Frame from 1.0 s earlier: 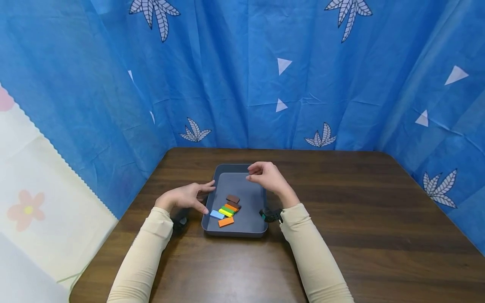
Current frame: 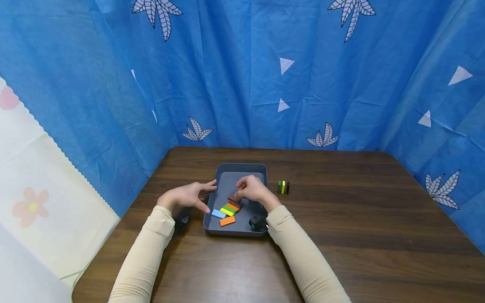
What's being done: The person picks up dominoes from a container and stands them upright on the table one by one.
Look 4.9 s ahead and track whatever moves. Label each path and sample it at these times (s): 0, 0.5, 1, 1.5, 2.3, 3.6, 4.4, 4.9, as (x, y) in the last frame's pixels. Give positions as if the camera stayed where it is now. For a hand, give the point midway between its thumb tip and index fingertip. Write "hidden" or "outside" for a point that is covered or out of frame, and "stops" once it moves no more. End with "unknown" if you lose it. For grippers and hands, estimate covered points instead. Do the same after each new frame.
brown domino: (234, 198) (234, 197) (234, 198) (233, 197) (234, 197) (233, 192) (233, 183) (237, 182)

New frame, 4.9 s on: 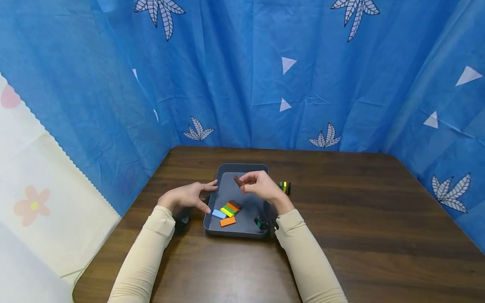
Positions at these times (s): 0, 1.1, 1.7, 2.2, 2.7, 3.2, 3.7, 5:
brown domino: (238, 182) (272, 168) (286, 167) (301, 169) (304, 174) (303, 178) (301, 181) (294, 187)
right hand: (239, 188) (273, 163) (286, 163) (303, 166) (306, 171) (305, 176) (303, 180) (295, 189)

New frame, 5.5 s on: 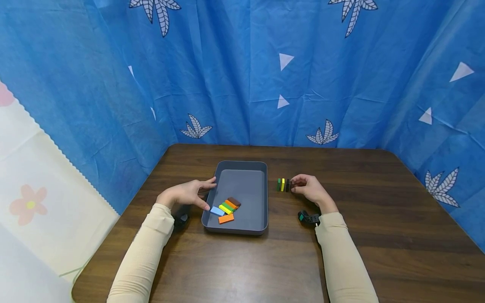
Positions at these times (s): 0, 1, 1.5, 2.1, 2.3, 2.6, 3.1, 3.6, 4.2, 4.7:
right hand: (293, 187) (295, 186) (292, 167) (250, 169) (244, 176) (238, 184) (232, 196) (231, 203) stops

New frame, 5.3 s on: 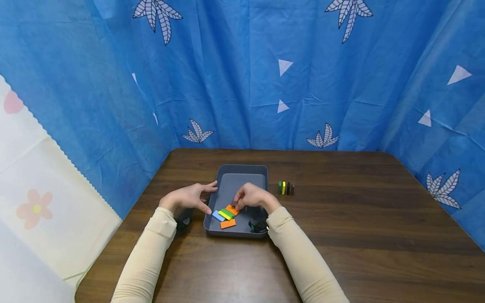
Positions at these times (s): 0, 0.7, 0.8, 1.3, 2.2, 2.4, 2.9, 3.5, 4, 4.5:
brown domino: (236, 204) (238, 191) (241, 188) (258, 176) (293, 171) (297, 173) (299, 180) (297, 187) stops
right hand: (234, 208) (237, 195) (240, 192) (257, 180) (293, 175) (297, 176) (300, 182) (299, 188) stops

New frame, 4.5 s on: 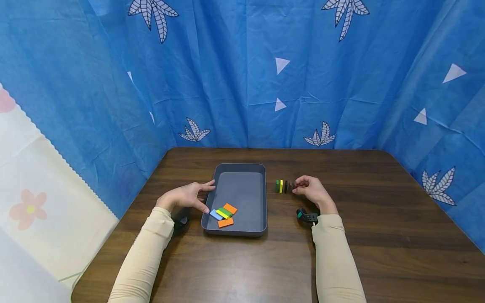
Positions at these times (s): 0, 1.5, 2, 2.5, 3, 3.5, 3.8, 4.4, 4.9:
right hand: (296, 189) (271, 170) (239, 183) (230, 197) (228, 208) stops

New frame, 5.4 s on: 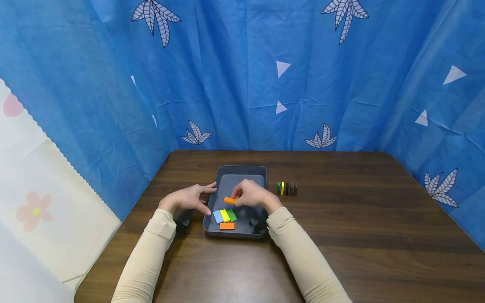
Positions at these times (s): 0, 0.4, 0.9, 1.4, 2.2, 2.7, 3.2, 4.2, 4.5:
orange domino: (230, 200) (235, 196) (253, 183) (274, 174) (303, 173) (307, 178) (305, 185) (302, 189) (302, 189)
right hand: (233, 205) (240, 200) (256, 187) (274, 173) (302, 173) (308, 180) (305, 186) (302, 191) (301, 191)

